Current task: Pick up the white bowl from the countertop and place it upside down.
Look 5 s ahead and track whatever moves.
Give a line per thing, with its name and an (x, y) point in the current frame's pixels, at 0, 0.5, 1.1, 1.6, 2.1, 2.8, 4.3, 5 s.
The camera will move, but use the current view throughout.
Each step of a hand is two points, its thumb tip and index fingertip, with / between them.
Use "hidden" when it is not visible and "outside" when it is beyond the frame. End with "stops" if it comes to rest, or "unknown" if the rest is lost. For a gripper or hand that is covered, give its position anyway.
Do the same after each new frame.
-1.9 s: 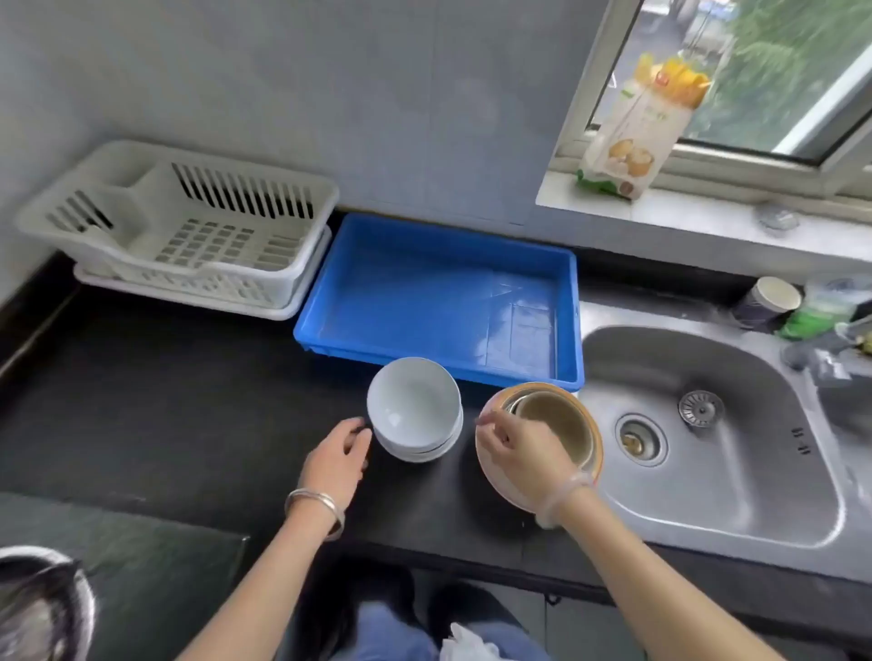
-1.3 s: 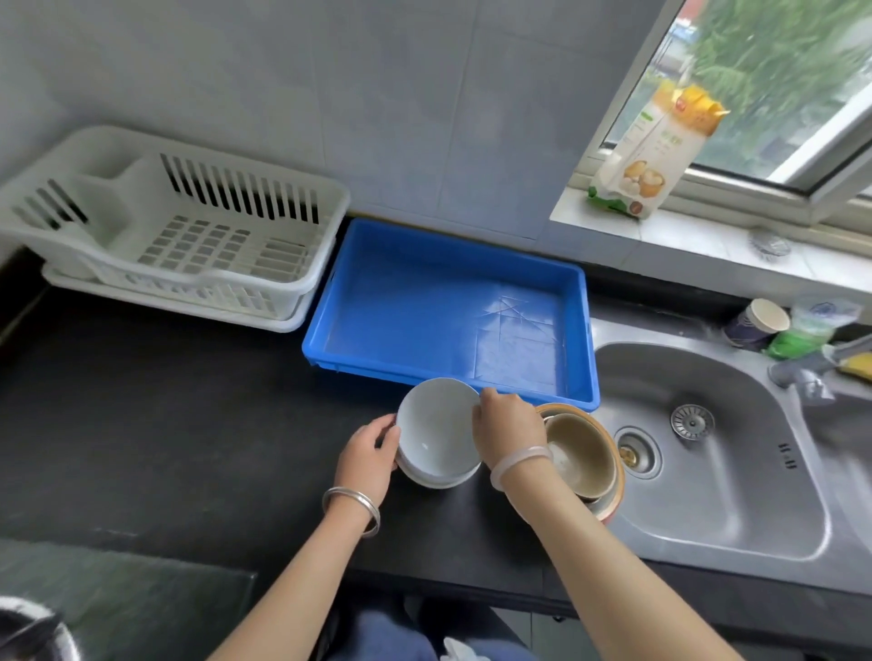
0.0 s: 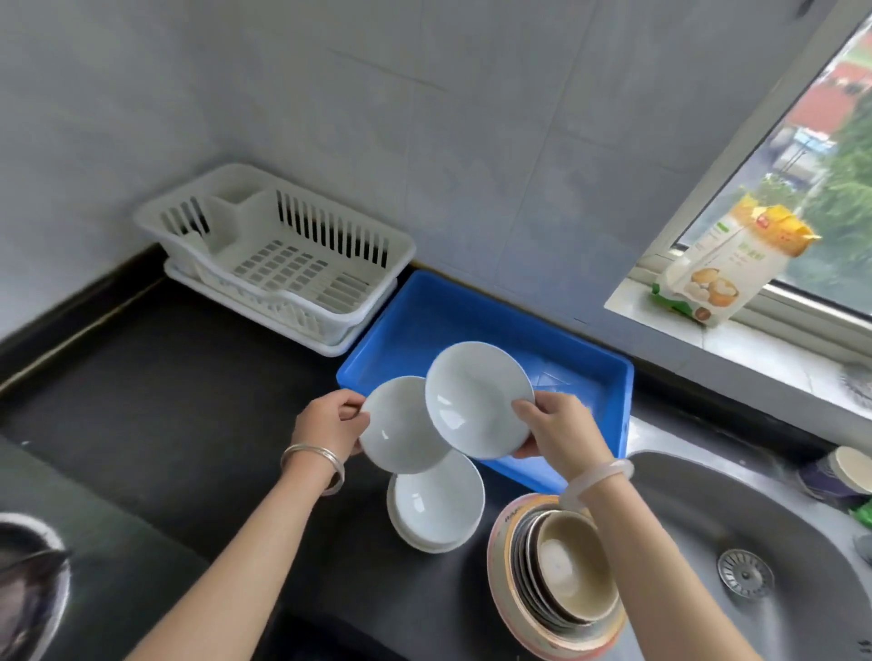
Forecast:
pale blue-white bowl: (480, 399) (278, 342) (174, 325) (165, 319) (146, 298) (137, 294) stops
white ceramic bowl: (406, 425) (193, 382) (79, 367) (79, 360) (73, 344) stops
small white ceramic bowl: (439, 499) (439, 499) hidden hidden hidden hidden (464, 478) (480, 424)
white ceramic bowl: hidden hidden hidden hidden hidden hidden (420, 504) (413, 453)
left hand: (364, 414)/(373, 406) (152, 399)/(148, 387) (58, 397)/(46, 395) (62, 391)/(51, 388) (63, 371)/(50, 371) (68, 370)/(60, 365) (397, 480)/(398, 463) (373, 439)/(379, 426)
right hand: (517, 403)/(510, 424) (312, 349)/(303, 349) (198, 339)/(204, 336) (187, 331)/(208, 315) (165, 311)/(186, 297) (160, 299)/(173, 299) (503, 465)/(506, 461) (521, 427)/(515, 423)

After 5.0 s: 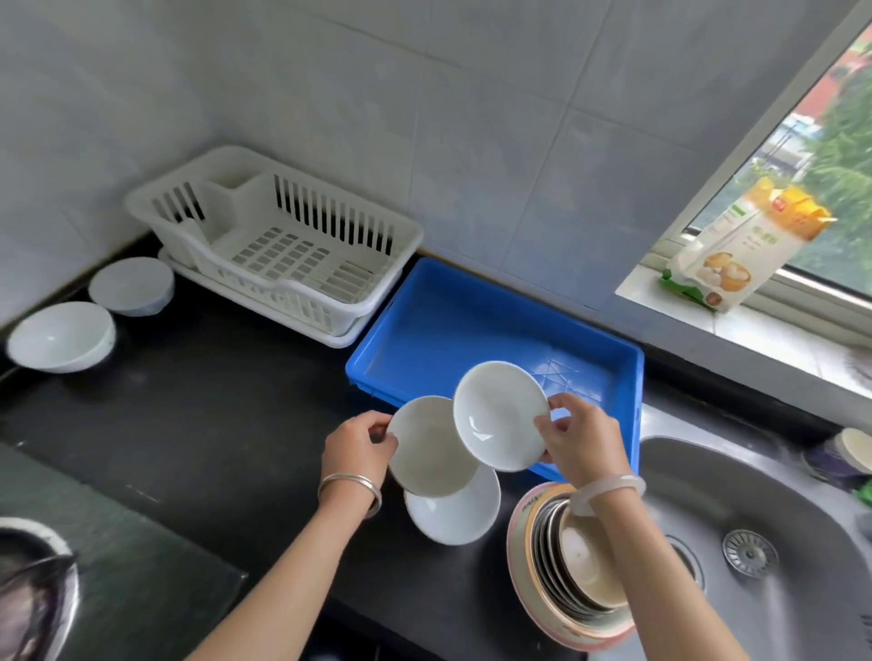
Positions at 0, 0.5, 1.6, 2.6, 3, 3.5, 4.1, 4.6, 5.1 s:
small white ceramic bowl: (501, 416) (325, 368) (201, 325) (190, 317) stops
white ceramic bowl: (431, 446) (245, 411) (134, 381) (133, 377) stops
pale blue-white bowl: (454, 503) (454, 503) (454, 503) (454, 503) (454, 503) (454, 503) (451, 489) (471, 451) (350, 395)
larger cream-white bowl: hidden hidden hidden hidden hidden hidden hidden (432, 490) (262, 442)
left hand: (390, 433)/(396, 419) (192, 429)/(193, 412) (97, 405)/(84, 400) (100, 404)/(90, 400) (148, 416)/(138, 408) (383, 471)/(382, 453) (408, 492)/(409, 472) (395, 483)/(394, 468) (213, 468)/(212, 452)
right hand: (543, 417)/(537, 413) (367, 363)/(362, 353) (234, 331)/(240, 323) (220, 321)/(230, 324) (275, 335)/(268, 339) (476, 460)/(476, 447) (491, 456)/(492, 449) (511, 431)/(510, 427) (386, 384)/(388, 379)

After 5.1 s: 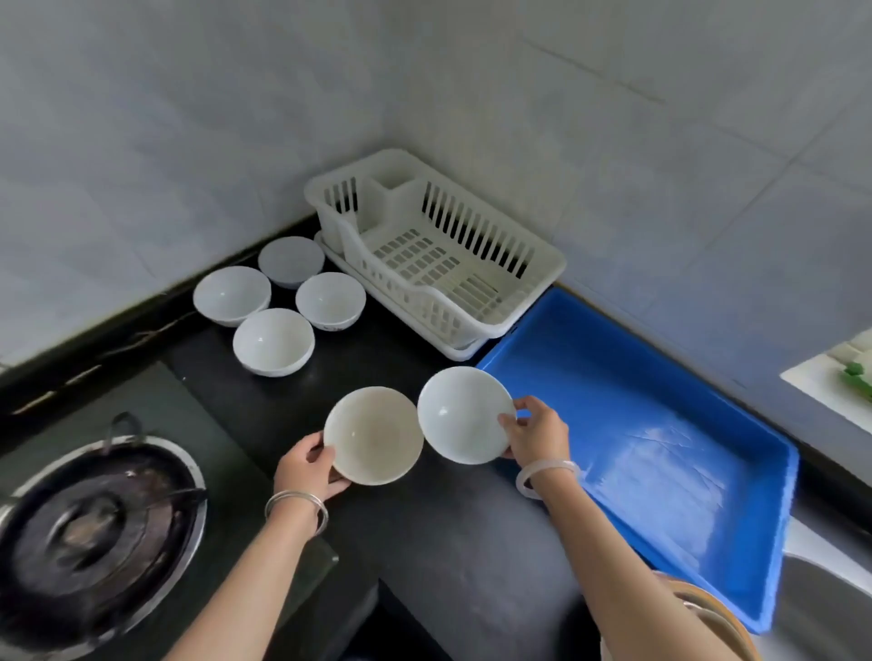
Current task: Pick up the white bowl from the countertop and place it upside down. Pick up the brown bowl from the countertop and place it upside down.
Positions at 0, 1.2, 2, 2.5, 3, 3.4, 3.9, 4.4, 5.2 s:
pale blue-white bowl: (466, 414) (379, 346) stops
larger cream-white bowl: (373, 435) (317, 400) (311, 393) stops
small brown bowl: outside outside outside outside outside outside outside outside (548, 484)
brown bowl: hidden hidden hidden hidden hidden hidden hidden outside (465, 492)
left hand: (332, 449)/(330, 432) (277, 422)/(272, 412) (365, 462)/(367, 451) (661, 611)/(658, 590) (676, 637)/(688, 613) (678, 616)/(678, 607) (682, 623)/(677, 611) (677, 611)/(682, 624) (419, 487)/(423, 495)
right hand: (505, 413)/(508, 408) (408, 361)/(411, 355) (489, 402)/(476, 406) (749, 643)/(745, 635) outside outside outside outside (582, 493)/(580, 487)

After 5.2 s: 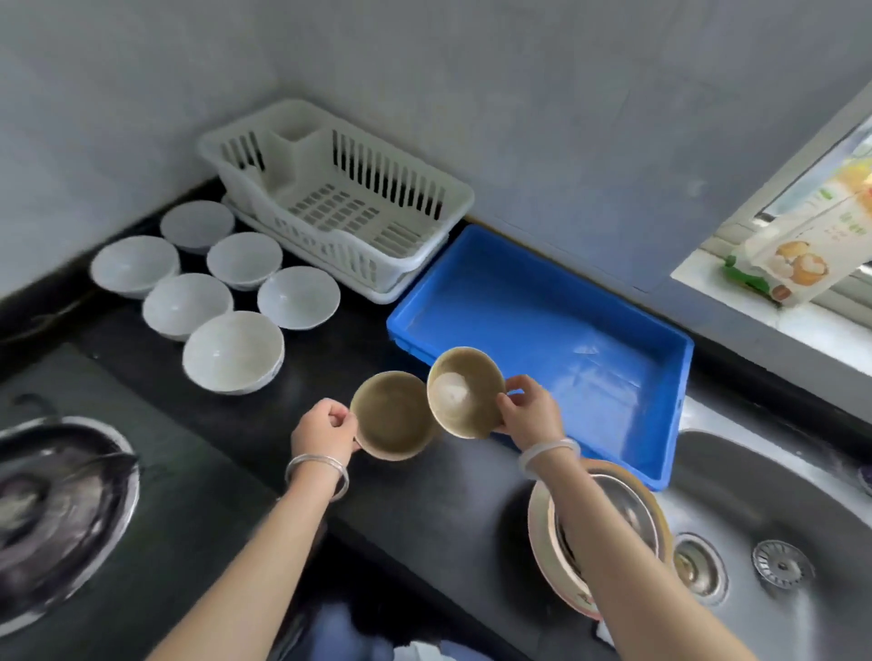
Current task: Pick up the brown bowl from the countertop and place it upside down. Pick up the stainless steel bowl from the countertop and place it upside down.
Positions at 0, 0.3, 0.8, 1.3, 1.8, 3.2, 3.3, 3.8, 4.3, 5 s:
small brown bowl: (466, 393) (378, 353) (350, 349) stops
brown bowl: (394, 416) (311, 408) (297, 405) stops
stainless steel bowl: (616, 518) (616, 518) (616, 518) (616, 518) (616, 518) (635, 525) (658, 519) (673, 527) (687, 516) (503, 422)
stainless steel bowl: hidden hidden hidden hidden hidden hidden (612, 536) (612, 536) (611, 507) (419, 465)
left hand: (348, 416)/(352, 422) (267, 424)/(273, 422) (254, 422)/(259, 421) (252, 418)/(256, 411) (254, 414)/(256, 402) (580, 494)/(577, 463) (580, 500)/(576, 463) (564, 482)/(576, 457) (577, 460)/(580, 471) (373, 452)/(379, 448)
right hand: (499, 398)/(497, 393) (416, 359)/(412, 354) (386, 355)/(384, 351) (374, 356)/(378, 350) (410, 348)/(404, 346) (679, 534)/(689, 541) (697, 537)/(710, 545) (708, 546)/(724, 552) (720, 536)/(726, 532) (538, 430)/(542, 426)

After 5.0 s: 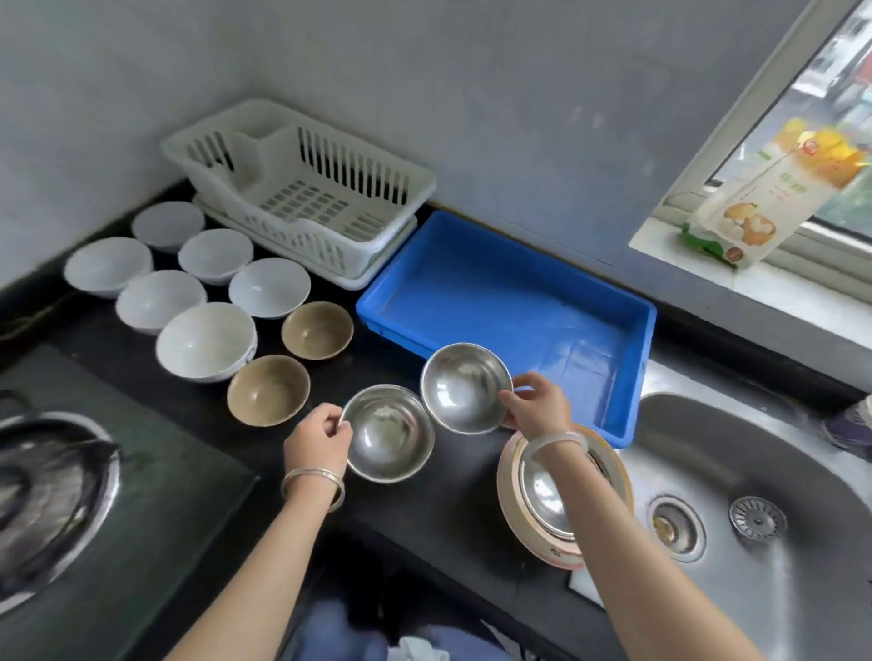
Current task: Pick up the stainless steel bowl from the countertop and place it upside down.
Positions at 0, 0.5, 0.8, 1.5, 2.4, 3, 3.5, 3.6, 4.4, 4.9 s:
stainless steel bowl: (466, 388) (381, 375) (373, 371) stops
stainless steel bowl: (387, 433) (330, 444) stops
stainless steel bowl: (557, 492) (557, 492) (557, 492) (557, 492) (557, 492) (578, 485) (624, 479) (624, 480) (639, 430) (475, 399)
stainless steel bowl: hidden hidden hidden hidden hidden hidden (560, 490) (560, 490) (548, 445) (422, 481)
left hand: (343, 424)/(348, 420) (289, 444)/(294, 440) (288, 440)/(292, 439) (277, 438)/(282, 429) (534, 451)/(527, 425) (529, 455)/(527, 446) (535, 462)/(530, 433) (528, 454)/(530, 433) (516, 399)/(523, 399) (395, 437)/(400, 439)
right hand: (503, 395)/(505, 391) (416, 382)/(419, 374) (406, 378)/(412, 373) (408, 375)/(408, 374) (581, 496)/(619, 468) (625, 491)/(625, 474) (664, 489)/(652, 497) (663, 491)/(651, 497) (668, 441)/(660, 444) (512, 400)/(512, 416)

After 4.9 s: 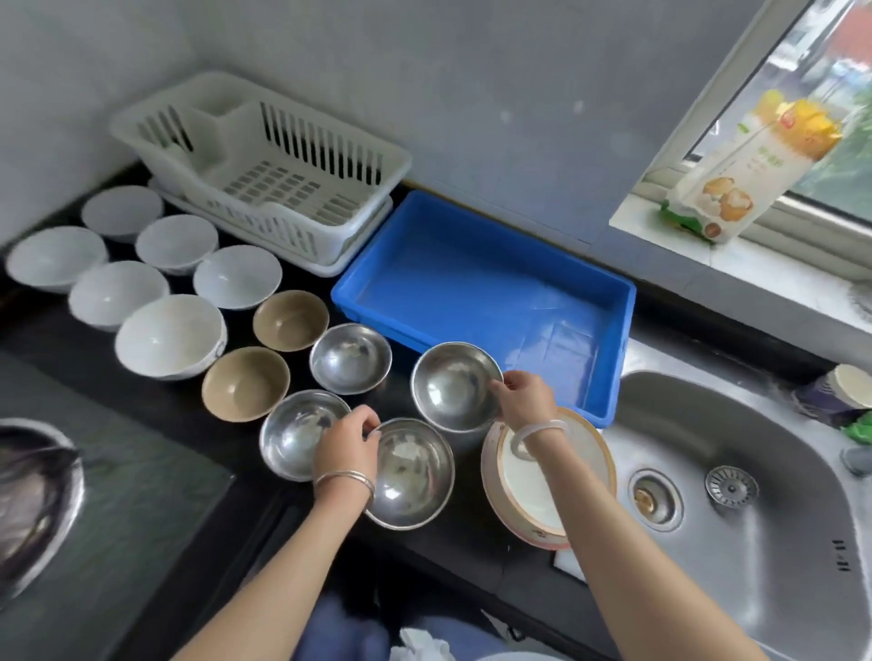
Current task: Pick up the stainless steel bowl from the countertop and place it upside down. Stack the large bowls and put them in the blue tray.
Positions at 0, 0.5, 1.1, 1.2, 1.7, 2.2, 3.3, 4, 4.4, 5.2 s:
stainless steel bowl: (456, 387) (432, 392) (423, 387) stops
large orange-rimmed bowl: (556, 472) (556, 472) (556, 472) (556, 472) (556, 472) (547, 466) (621, 490) (627, 569) stops
large pink-rimmed bowl with cartoon print: (544, 484) (544, 484) (544, 484) (544, 484) (544, 484) (544, 484) (544, 484) (544, 484) (544, 484) (532, 462)
left hand: (376, 429)/(381, 430) (376, 425)/(380, 427) (367, 422)/(379, 416) (368, 421)/(378, 417) (419, 405)/(426, 402) (499, 448)/(491, 463) (564, 441)/(572, 449) (588, 517)/(585, 506) (590, 518)/(588, 500) (479, 446)/(481, 406)
right hand: (494, 385)/(494, 402) (471, 397)/(464, 403) (453, 404)/(452, 392) (452, 400)/(454, 387) (548, 406)/(545, 391) (600, 483)/(597, 477) (680, 539)/(676, 535) (688, 628)/(677, 612) (687, 617)/(677, 608) (578, 449)/(574, 457)

